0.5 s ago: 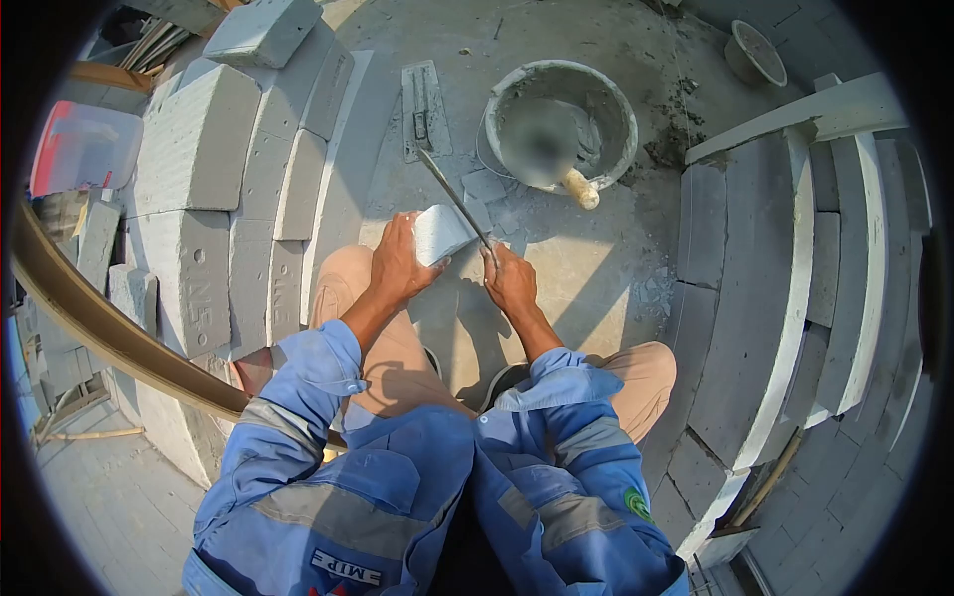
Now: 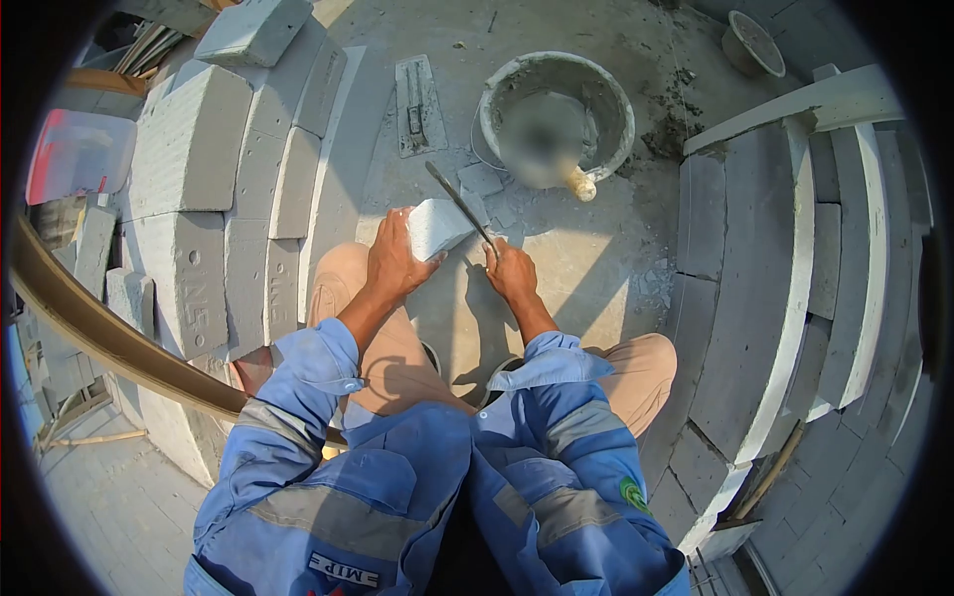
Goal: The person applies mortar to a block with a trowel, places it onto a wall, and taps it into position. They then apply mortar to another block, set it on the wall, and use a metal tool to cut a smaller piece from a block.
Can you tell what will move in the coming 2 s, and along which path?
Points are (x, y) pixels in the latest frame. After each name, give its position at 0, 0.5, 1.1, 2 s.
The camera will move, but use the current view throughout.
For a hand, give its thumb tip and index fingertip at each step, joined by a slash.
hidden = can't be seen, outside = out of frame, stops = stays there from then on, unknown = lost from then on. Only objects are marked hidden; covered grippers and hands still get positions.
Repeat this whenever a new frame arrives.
long metal cutting blade: (461, 206) (469, 203) (433, 197) (434, 196)
left hand: (439, 254)/(412, 208) (442, 246)/(400, 208) (444, 255)/(395, 224) (446, 253)/(397, 223)
right hand: (485, 244)/(493, 248) (488, 257)/(496, 262) (464, 259)/(469, 246) (470, 266)/(474, 264)

